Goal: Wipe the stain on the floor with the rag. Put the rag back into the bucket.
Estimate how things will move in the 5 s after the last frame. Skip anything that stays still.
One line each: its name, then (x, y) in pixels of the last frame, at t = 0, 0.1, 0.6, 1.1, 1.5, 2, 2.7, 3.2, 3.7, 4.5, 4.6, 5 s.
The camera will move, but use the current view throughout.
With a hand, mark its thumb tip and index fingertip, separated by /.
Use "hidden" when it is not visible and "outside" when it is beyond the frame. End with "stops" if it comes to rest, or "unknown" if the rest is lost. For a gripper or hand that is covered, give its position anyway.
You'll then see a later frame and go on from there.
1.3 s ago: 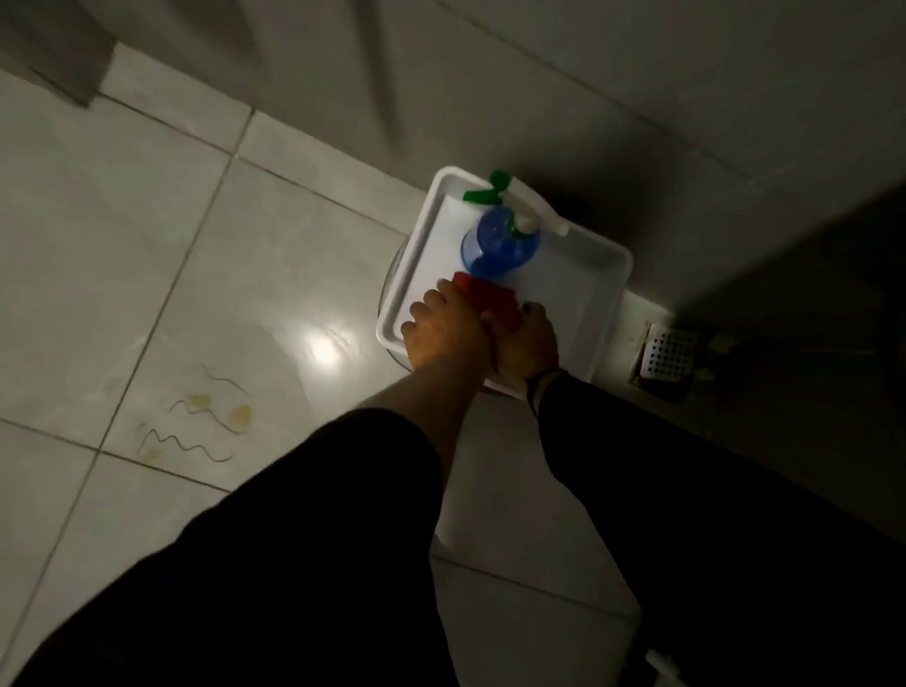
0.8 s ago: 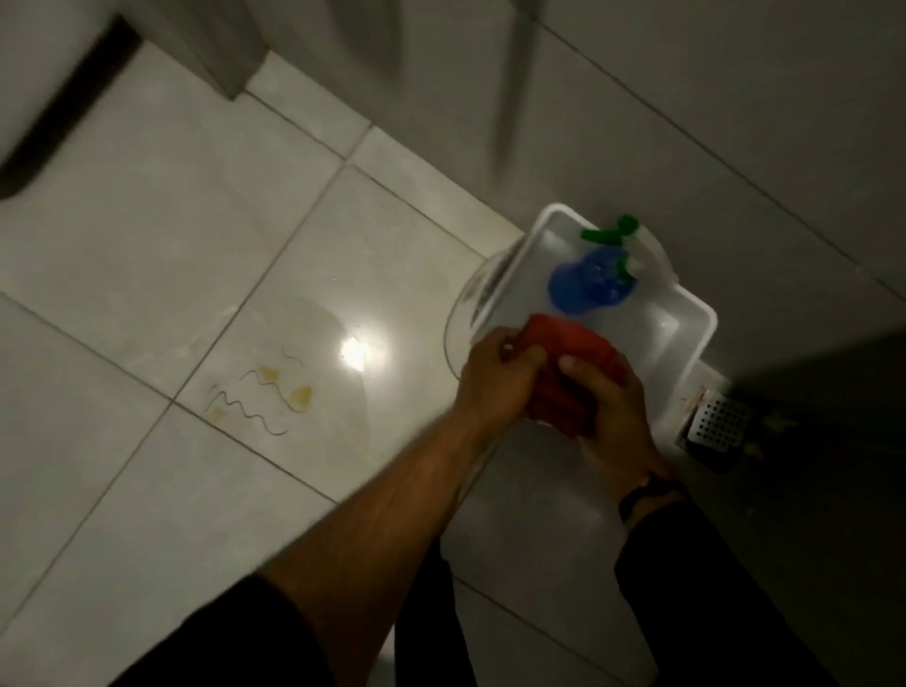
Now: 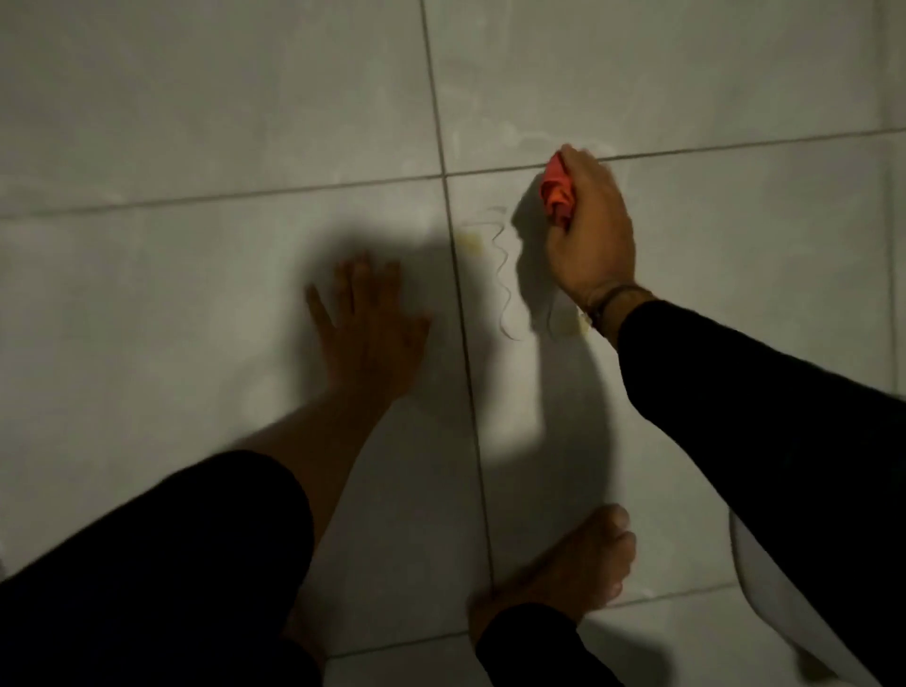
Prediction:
red rag: (562, 191) (526, 208) (503, 271) (581, 274) (571, 220) (521, 268) (529, 197) (591, 341) (506, 406) (520, 423) (604, 478) outside
left hand: (422, 319)/(388, 266) (410, 321)/(384, 269) (403, 324)/(383, 270) (401, 322)/(385, 266) (399, 326)/(383, 270) (398, 326)/(382, 270) (403, 325)/(386, 269) (400, 325)/(384, 271) (400, 330)/(382, 273) (449, 341)/(441, 336) (544, 385)/(537, 389) outside
right hand: (553, 232)/(562, 166) (515, 244)/(523, 176) (476, 286)/(494, 217) (560, 299)/(598, 246) (552, 243)/(589, 190) (512, 301)/(532, 240) (506, 223)/(535, 164) (572, 336)/(596, 292) (481, 422)/(485, 377) (521, 400)/(524, 371) (637, 451)/(631, 430) outside

